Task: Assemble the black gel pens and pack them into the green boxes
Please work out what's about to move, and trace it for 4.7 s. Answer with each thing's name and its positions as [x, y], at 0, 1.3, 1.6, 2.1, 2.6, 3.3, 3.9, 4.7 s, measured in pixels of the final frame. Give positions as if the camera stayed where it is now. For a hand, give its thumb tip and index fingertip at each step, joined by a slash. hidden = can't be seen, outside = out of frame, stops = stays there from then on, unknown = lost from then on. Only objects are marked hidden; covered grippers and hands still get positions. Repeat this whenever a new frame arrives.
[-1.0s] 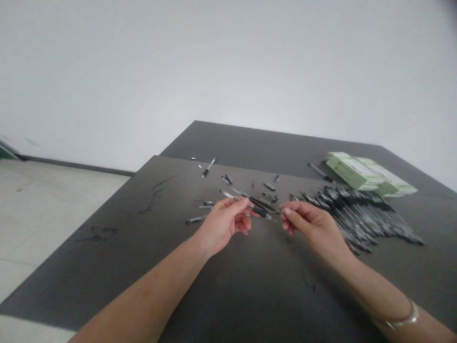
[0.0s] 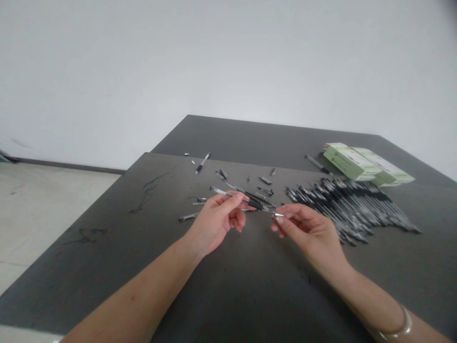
black gel pen: [241, 201] [243, 204] [244, 205] [245, 206] [245, 206] [245, 206] [237, 199] [228, 191]
silver pen tip: [278, 215] [275, 217] [273, 218] [273, 219] [273, 219] [272, 219] [264, 210] [256, 198]
clear pen cap with black clip: [265, 180] [265, 180] [265, 180] [265, 180] [265, 180] [265, 180] [265, 180] [263, 192]
left hand: [246, 197]/[249, 202] [253, 203]/[255, 207] [255, 205]/[257, 209] [255, 208]/[257, 211] [255, 207]/[257, 211] [255, 208]/[257, 212] [245, 198]/[246, 204] [234, 188]/[238, 193]
right hand: [276, 218]/[276, 215] [272, 221]/[270, 222] [274, 220]/[270, 235] [274, 218]/[271, 237] [274, 218]/[272, 236] [271, 224]/[271, 237] [274, 189]/[270, 189] [267, 195]/[268, 194]

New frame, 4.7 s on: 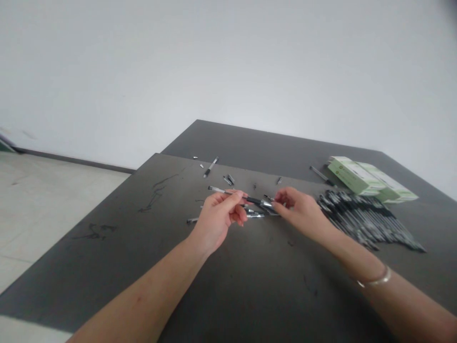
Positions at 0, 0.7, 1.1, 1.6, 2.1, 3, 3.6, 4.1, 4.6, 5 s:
black gel pen: [240, 196] [247, 203] [249, 204] [248, 204] [252, 208] [252, 208] [285, 211] [324, 223] [324, 236] [322, 237]
silver pen tip: [267, 205] [275, 215] [277, 218] [276, 216] hidden hidden hidden hidden hidden hidden
clear pen cap with black clip: [271, 199] [287, 221] [289, 223] [291, 223] [288, 225] [286, 225] [314, 211] [319, 194] hidden hidden
left hand: [246, 194]/[249, 199] [254, 200]/[255, 206] [257, 202]/[257, 207] [255, 201]/[256, 206] [261, 206]/[263, 211] [262, 208]/[262, 211] [260, 209]/[259, 210] [244, 199]/[242, 195] stops
right hand: [275, 203]/[275, 202] [281, 224]/[282, 222] [282, 225]/[283, 224] [283, 226]/[285, 224] [280, 228]/[280, 225] [278, 227]/[279, 228] [297, 213]/[294, 207] [314, 202]/[313, 206] [304, 217]/[308, 218] [303, 217]/[308, 217]

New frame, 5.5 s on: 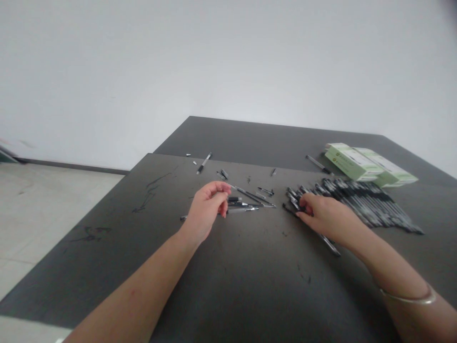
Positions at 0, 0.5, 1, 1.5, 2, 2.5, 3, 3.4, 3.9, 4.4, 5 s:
black ink refill: [247, 194] [247, 194] [247, 194] [247, 194] [245, 194] [245, 193] [261, 193] [259, 198] [261, 199] [262, 200] [264, 207]
left hand: [230, 195]/[231, 190] [224, 200]/[230, 195] [222, 199]/[226, 199] [220, 199]/[225, 201] [222, 197]/[227, 199] [222, 195]/[226, 196] [222, 193]/[228, 193] [224, 193]/[230, 192] [225, 193]/[231, 192] [226, 194]/[233, 193] [232, 198]/[238, 199]
right hand: [300, 211]/[302, 209] [303, 209]/[305, 209] [278, 198]/[275, 201] [257, 194]/[257, 197] [261, 196]/[260, 196] [253, 193]/[255, 196] [271, 201]/[271, 205] [276, 208]/[275, 212] stops

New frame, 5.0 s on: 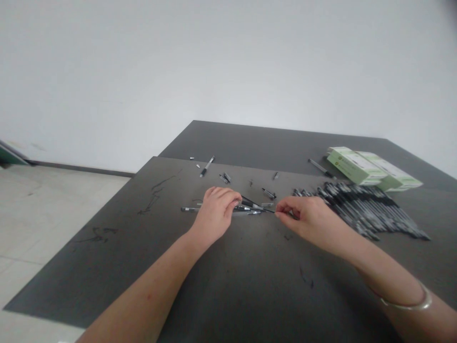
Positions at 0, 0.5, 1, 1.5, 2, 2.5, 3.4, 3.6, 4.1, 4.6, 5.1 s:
clear pen barrel with black grip: [239, 199] [242, 200] [239, 197] [246, 209] [255, 218] [257, 220] [257, 228] stops
black ink refill: [266, 210] [263, 210] [257, 196] hidden hidden hidden hidden hidden hidden hidden hidden
clear pen with black grip: [207, 167] [207, 167] [207, 167] [207, 167] [207, 167] [207, 167] [207, 167] [207, 167] [217, 175] [227, 182] [237, 190]
clear pen cap with black clip: [275, 175] [275, 175] [275, 175] [275, 175] [265, 181] hidden hidden hidden hidden hidden hidden
left hand: [236, 201]/[241, 202] [238, 204]/[245, 204] [233, 199]/[240, 198] [242, 209]/[249, 210] [250, 218]/[257, 220] [250, 221]/[257, 222] [252, 230]/[257, 229] [252, 235]/[256, 232] [252, 238]/[256, 233] [252, 232]/[256, 232] [252, 231]/[258, 232]
right hand: [282, 213]/[278, 217] [277, 203]/[274, 205] [306, 184]/[300, 190] [290, 182]/[281, 177] [271, 183]/[265, 182] [254, 180]/[246, 179] [216, 168]/[206, 164] [199, 164]/[191, 158] [197, 170]/[192, 171] [208, 178]/[209, 176] [231, 184]/[227, 184]

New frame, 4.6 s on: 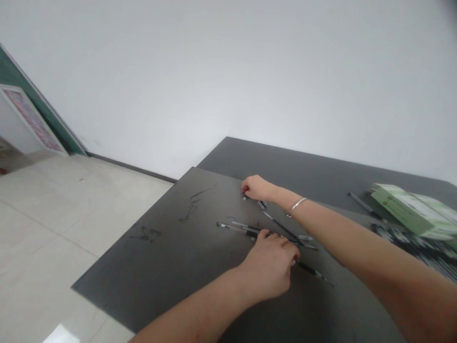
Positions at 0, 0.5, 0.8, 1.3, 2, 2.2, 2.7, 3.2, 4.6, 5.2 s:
clear pen barrel with black grip: [298, 263] [298, 264] [298, 262] [297, 261] [297, 254] [296, 254] [295, 244] [300, 249] [291, 241] [300, 248]
clear pen with black grip: [259, 203] [269, 211] [285, 217] stops
silver pen tip: hidden hidden hidden hidden hidden hidden [341, 261] [341, 264] [309, 292] [339, 255]
left hand: [293, 264]/[297, 265] [294, 263]/[299, 266] [294, 262]/[300, 266] [291, 258]/[298, 264] [290, 252]/[298, 257] [290, 250]/[297, 256] [289, 243]/[295, 245] [293, 249]/[300, 249] [288, 244]/[292, 245] [293, 251]/[300, 251]
right hand: [241, 194]/[241, 192] [265, 204]/[260, 204] [280, 213]/[274, 211] [297, 214]/[291, 211] [329, 266]/[319, 265] [332, 265]/[323, 263] [343, 267]/[338, 261] [344, 271]/[335, 263] [316, 299]/[309, 297] [341, 259]/[333, 253]

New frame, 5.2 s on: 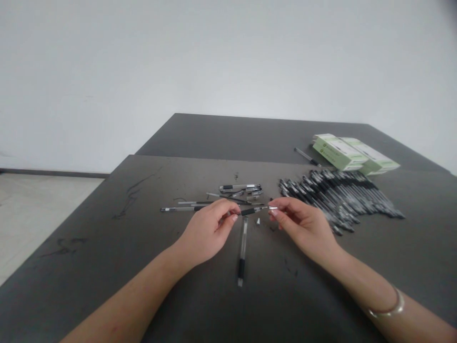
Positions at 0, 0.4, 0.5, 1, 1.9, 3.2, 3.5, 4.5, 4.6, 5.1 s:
clear pen barrel with black grip: [240, 212] [242, 216] [242, 216] [243, 220] [244, 221] [235, 211] [234, 209] [239, 213] [239, 213] [241, 218]
silver pen tip: [273, 208] [271, 212] [271, 212] [266, 219] [264, 220] [256, 207] [255, 204] [262, 208] [262, 208] hidden
clear pen cap with black clip: hidden hidden hidden hidden hidden [259, 193] [262, 192] [278, 207] [277, 207] [271, 215]
left hand: [233, 217]/[240, 214] [235, 218]/[242, 218] [235, 219]/[242, 219] [236, 221]/[244, 222] [237, 223]/[246, 224] [230, 215]/[238, 214] [229, 212]/[236, 210] [233, 215]/[240, 213] [233, 215]/[241, 214] [234, 220]/[244, 220]
right hand: [272, 211]/[269, 207] [271, 215]/[266, 211] [272, 215]/[267, 212] [270, 219]/[265, 220] [268, 221]/[267, 226] [261, 193]/[255, 193] [264, 193]/[261, 193] [275, 211]/[271, 207] [276, 211]/[271, 207] [268, 218]/[261, 215]

